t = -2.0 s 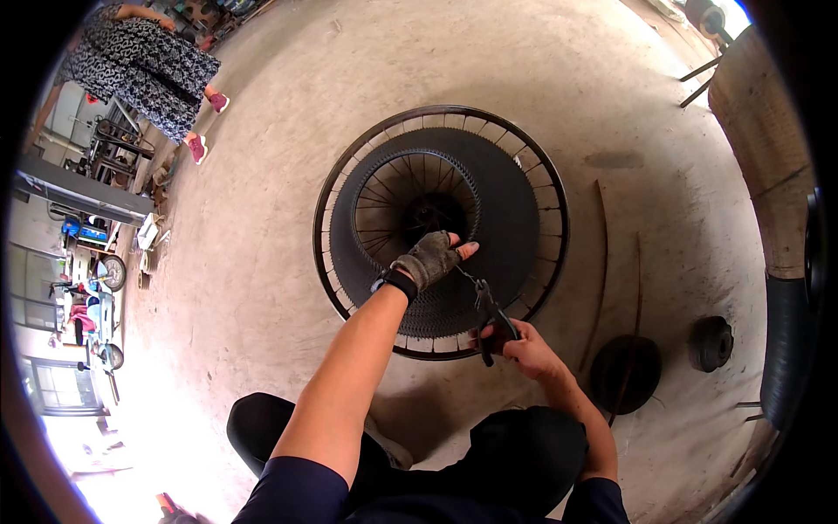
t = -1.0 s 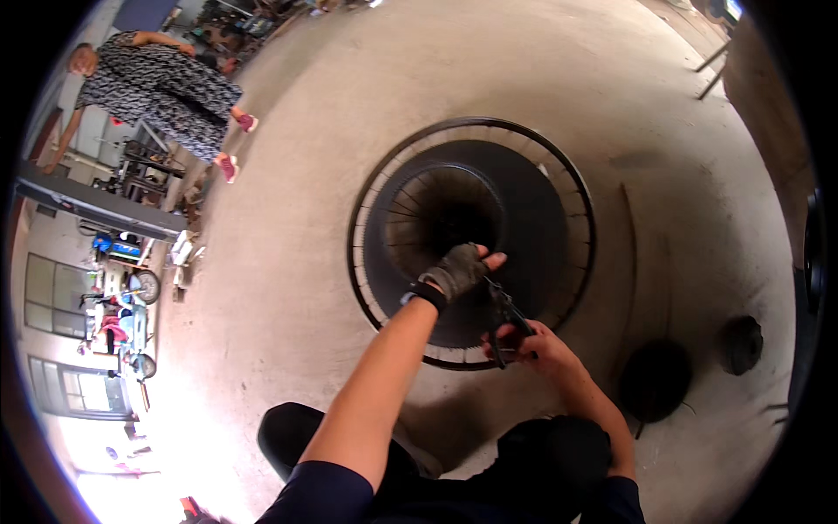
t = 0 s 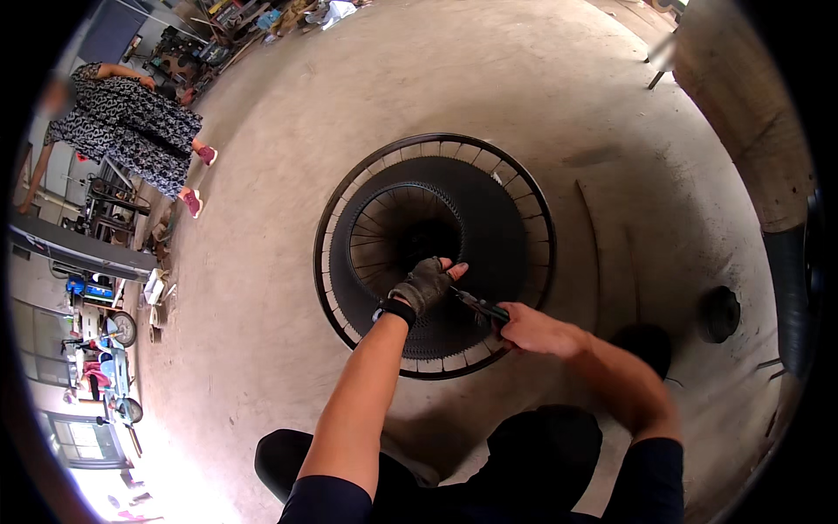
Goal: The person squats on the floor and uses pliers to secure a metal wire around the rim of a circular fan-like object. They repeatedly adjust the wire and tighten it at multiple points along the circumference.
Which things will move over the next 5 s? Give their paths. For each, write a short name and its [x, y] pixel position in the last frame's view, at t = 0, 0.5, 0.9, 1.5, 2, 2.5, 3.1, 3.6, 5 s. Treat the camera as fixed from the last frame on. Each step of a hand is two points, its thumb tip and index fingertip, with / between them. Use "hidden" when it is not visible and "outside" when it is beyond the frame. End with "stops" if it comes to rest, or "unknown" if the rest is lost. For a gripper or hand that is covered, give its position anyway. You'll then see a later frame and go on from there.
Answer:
black pliers: [482, 307] [487, 291] [476, 279] [558, 409] [566, 433] [572, 425] stops
short twisted wire: [456, 291] [473, 297] [477, 300] [488, 332] stops
long silver wire: hidden hidden hidden hidden [647, 420] [629, 436] [619, 294] [561, 309] [539, 353]
left hand: [466, 267]/[449, 279] [477, 261]/[461, 276] [476, 262]/[458, 277] [493, 261]/[464, 271] [461, 256]/[433, 258] [429, 287]/[421, 276] [423, 304]/[415, 264] [482, 307]/[492, 286] [503, 338]/[489, 359]
right hand: [507, 333]/[498, 331] [508, 288]/[510, 282] [500, 274]/[499, 267] [568, 425]/[576, 415] [559, 451]/[567, 446] [649, 428]/[648, 428] [638, 352]/[632, 346] [596, 337]/[590, 331] [584, 362]/[577, 361]

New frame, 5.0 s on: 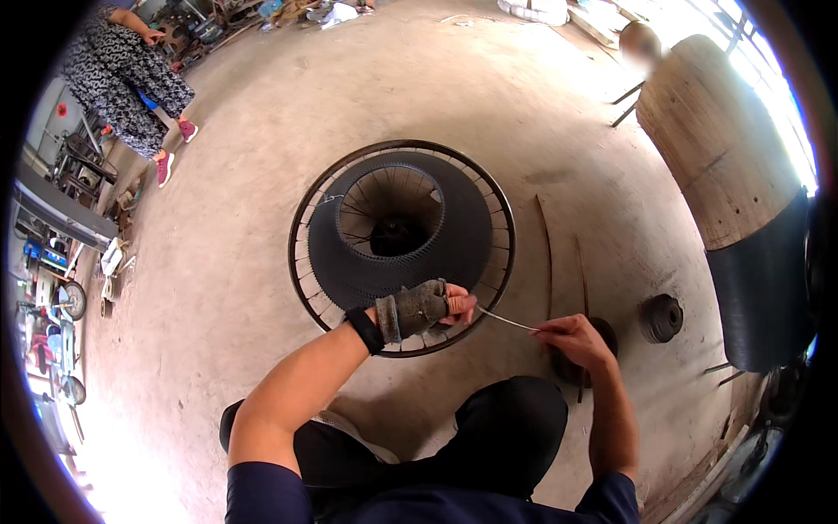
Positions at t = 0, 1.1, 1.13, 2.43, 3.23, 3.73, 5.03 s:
long silver wire: [504, 320] [456, 206] [454, 201] [383, 207] [414, 235] [425, 232] [409, 253]
left hand: [476, 301]/[462, 322] [435, 235]/[437, 225] [429, 225]/[431, 218] [355, 196]/[360, 193] [397, 225]/[401, 224] [407, 225]/[409, 223] [402, 244]/[406, 246]
right hand: [542, 335]/[536, 335] [491, 187]/[490, 185] [491, 184]/[489, 184] [499, 310]/[506, 320] [473, 314]/[473, 317] [480, 310]/[479, 309] [469, 320]/[470, 320]

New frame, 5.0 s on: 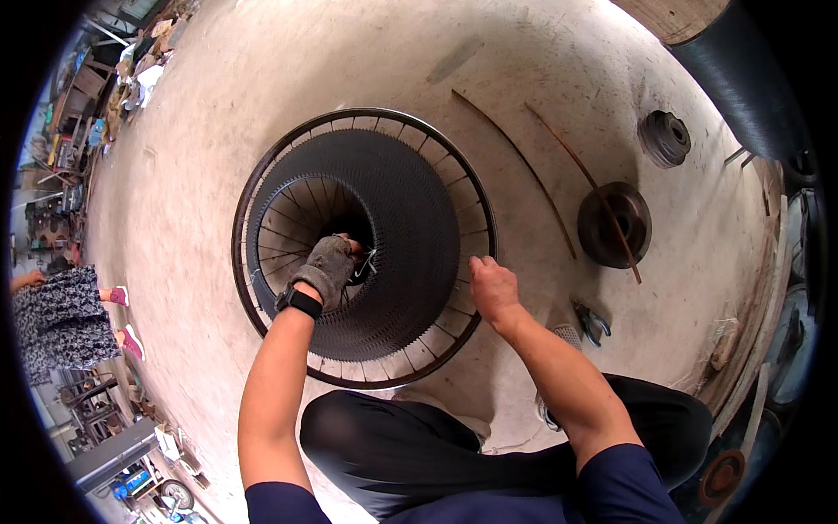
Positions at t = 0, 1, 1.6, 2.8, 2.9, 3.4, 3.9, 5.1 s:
long silver wire: [367, 259] [371, 263] [366, 268] [343, 265] [349, 264] [430, 247] [416, 247] [418, 254]
left hand: [353, 256]/[359, 253] [357, 258]/[367, 252] [350, 259]/[357, 256] [366, 251]/[364, 250] [368, 251]/[365, 248] [412, 251]/[410, 247] [384, 244]/[359, 239] [394, 258]/[382, 230]

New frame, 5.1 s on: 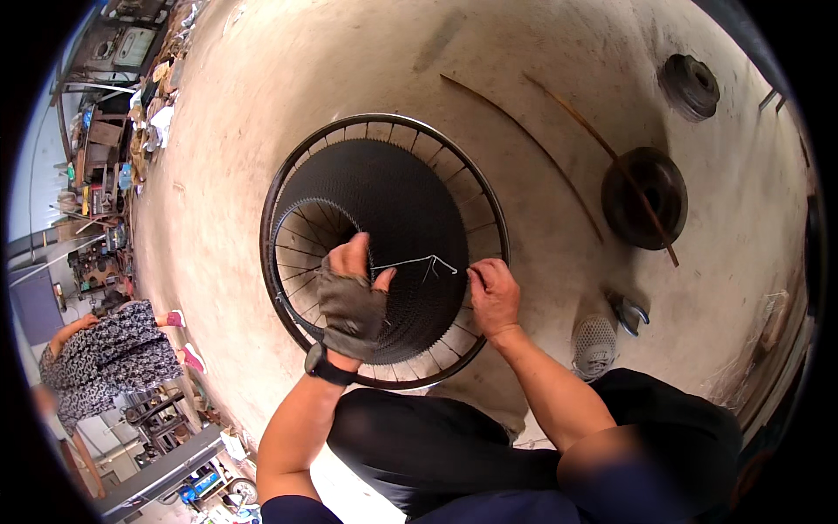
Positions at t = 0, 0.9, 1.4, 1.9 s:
long silver wire: [419, 262] [417, 264] [378, 270] [387, 272]
left hand: [395, 269]/[378, 243] [439, 265]/[432, 264] [439, 266]/[437, 258] [499, 283]/[501, 256]
right hand: [474, 271]/[475, 267] [462, 275]/[464, 276] [461, 274]/[465, 263] [617, 178]/[625, 194]

